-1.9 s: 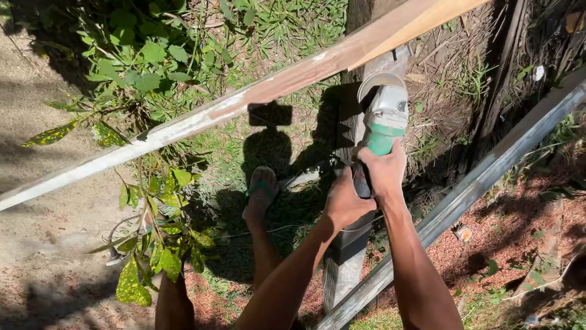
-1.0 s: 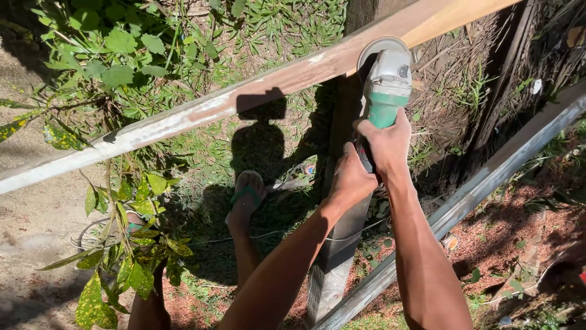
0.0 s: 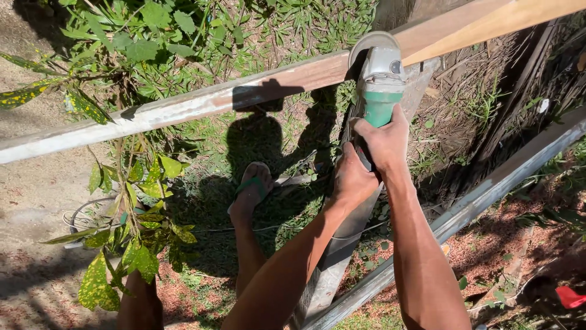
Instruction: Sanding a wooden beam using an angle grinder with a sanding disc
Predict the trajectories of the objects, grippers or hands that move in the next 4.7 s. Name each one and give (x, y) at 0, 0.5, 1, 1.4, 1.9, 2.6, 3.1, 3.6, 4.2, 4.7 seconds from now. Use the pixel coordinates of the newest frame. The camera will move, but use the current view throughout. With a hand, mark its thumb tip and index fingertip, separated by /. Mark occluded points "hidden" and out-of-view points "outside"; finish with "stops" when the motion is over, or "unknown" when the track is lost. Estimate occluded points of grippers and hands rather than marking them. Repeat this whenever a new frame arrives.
green and silver angle grinder: (380, 101) (362, 106) (332, 123) (293, 130) (252, 140) (177, 156) (169, 158) (285, 132) (356, 89) (320, 58)
left hand: (378, 170)/(358, 154) (365, 176)/(345, 158) (337, 187)/(319, 170) (305, 191)/(288, 177) (269, 200)/(253, 187) (206, 212)/(191, 202) (199, 218)/(181, 207) (292, 196)/(279, 182) (404, 197)/(375, 165) (373, 123)/(355, 119)
right hand: (353, 120)/(373, 113) (341, 128)/(359, 119) (311, 144)/(326, 136) (276, 155)/(289, 144) (235, 164)/(250, 153) (170, 180)/(185, 164) (163, 183)/(178, 165) (265, 155)/(282, 145) (331, 119)/(352, 104) (314, 81)/(333, 76)

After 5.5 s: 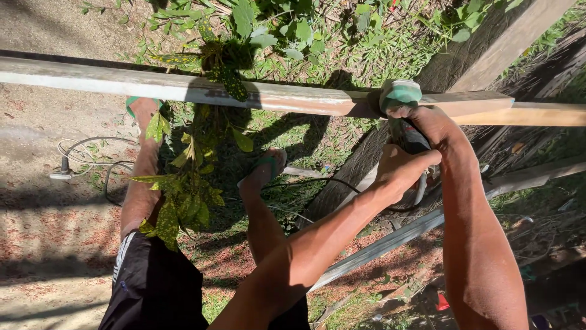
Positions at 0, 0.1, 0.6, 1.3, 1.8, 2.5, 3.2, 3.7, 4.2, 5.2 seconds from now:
green and silver angle grinder: (401, 105) (398, 104) (359, 98) (302, 89) (266, 86) (203, 78) (129, 68) (60, 59) (1, 50) (175, 147)
left hand: (439, 154)/(426, 156) (437, 153)/(421, 155) (402, 141)/(391, 151) (344, 134)/(340, 140) (303, 129)/(303, 137) (218, 116)/(228, 130) (144, 100)/(161, 117) (55, 84)/(86, 106) outside/(40, 97) (201, 228)/(200, 200)
right hand: (390, 112)/(399, 117) (385, 111)/(395, 116) (347, 105)/(364, 109) (283, 100)/(310, 103) (262, 98)/(287, 100) (209, 86)/(239, 88) (133, 84)/(175, 87) (72, 74)/(119, 72) (11, 67)/(66, 67) (146, 181)/(167, 157)

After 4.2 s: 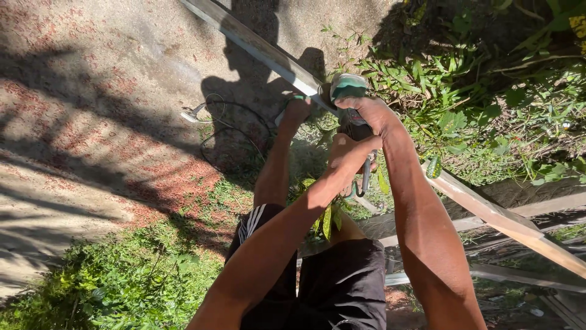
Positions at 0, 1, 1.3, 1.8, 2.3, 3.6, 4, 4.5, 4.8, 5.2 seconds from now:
green and silver angle grinder: (350, 95) (393, 194) (395, 223) (414, 200) (389, 180) (312, 122) (286, 102) (267, 78) (230, 57) (195, 40)
left hand: (386, 138)/(375, 148) (398, 256)/(373, 226) (364, 258)/(362, 238) (374, 227)/(377, 204) (358, 211)/(359, 194) (296, 169)/(294, 149) (269, 156)/(275, 131) (275, 140)/(273, 125) (241, 113)/(232, 94) (218, 108)/(210, 91)
right hand: (336, 99)/(343, 101) (371, 209)/(386, 199) (375, 228)/(387, 225) (396, 201)/(407, 201) (370, 184)/(383, 183) (287, 128)/(305, 125) (263, 115)/(281, 106) (230, 93)/(247, 82) (198, 75)/(215, 68) (163, 61)/(178, 49)

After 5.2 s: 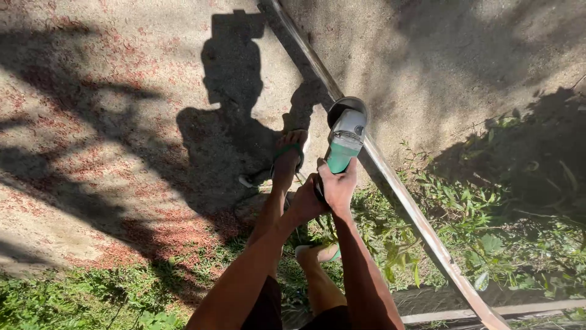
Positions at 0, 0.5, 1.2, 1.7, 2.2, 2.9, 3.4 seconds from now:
green and silver angle grinder: (343, 148) (330, 116) (289, 64) (292, 152) (380, 255) (363, 295) hidden
long wooden beam with worn white paint: (392, 182) (392, 182) (392, 182) (392, 182) (392, 182) (453, 253) (477, 251)
left hand: (339, 207)/(323, 183) (330, 176)/(312, 152) (297, 142)/(279, 112) (292, 232)/(292, 198) (337, 168)/(350, 140) (352, 124)/(357, 101) (403, 113)/(413, 109)
right hand: (321, 165)/(336, 157) (305, 133)/(323, 123) (260, 85)/(283, 69) (285, 160)/(302, 153) (354, 258)/(368, 257) (351, 289)/(351, 292) unknown

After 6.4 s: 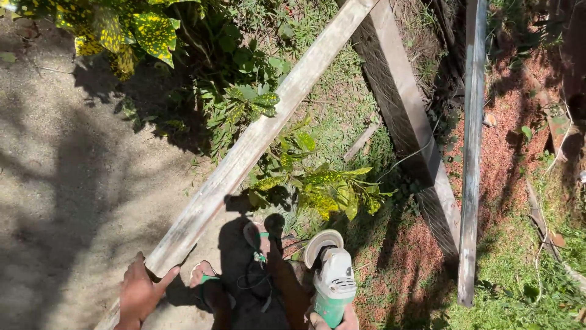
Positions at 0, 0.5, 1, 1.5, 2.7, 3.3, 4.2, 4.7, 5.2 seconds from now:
green and silver angle grinder: (333, 291) (479, 226) (511, 18) outside outside outside outside outside outside
long wooden beam with worn white paint: (263, 131) (340, 39) stops
left hand: (177, 270)/(138, 253) (234, 255)/(222, 250) (475, 113)/(441, 109) (463, 22)/(436, 25) (457, 7)/(432, 11) outside/(427, 1) outside outside outside
right hand: (318, 319)/(331, 301) (456, 239)/(460, 234) (496, 33)/(501, 28) outside outside outside outside outside outside

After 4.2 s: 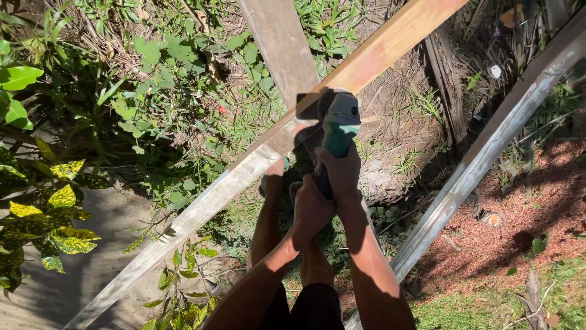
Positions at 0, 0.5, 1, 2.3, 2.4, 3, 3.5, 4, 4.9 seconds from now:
green and silver angle grinder: (339, 131) (340, 133) (361, 146) (341, 108) (343, 109) (367, 133) (369, 156) (370, 145) (340, 156)
left hand: (335, 192)/(317, 179) (336, 195)/(317, 183) (358, 211)/(333, 199) (341, 181)/(318, 166) (345, 179)/(319, 166) (360, 201)/(343, 192) (365, 222)/(344, 209) (375, 191)/(360, 179) (353, 192)/(338, 178)
right hand: (318, 148)/(335, 140) (321, 150)/(336, 142) (329, 156)/(344, 157) (321, 125)/(329, 127) (324, 124)/(332, 125) (346, 148)/(355, 146) (346, 170)/(353, 165) (354, 162)/(370, 153) (323, 174)/(337, 162)

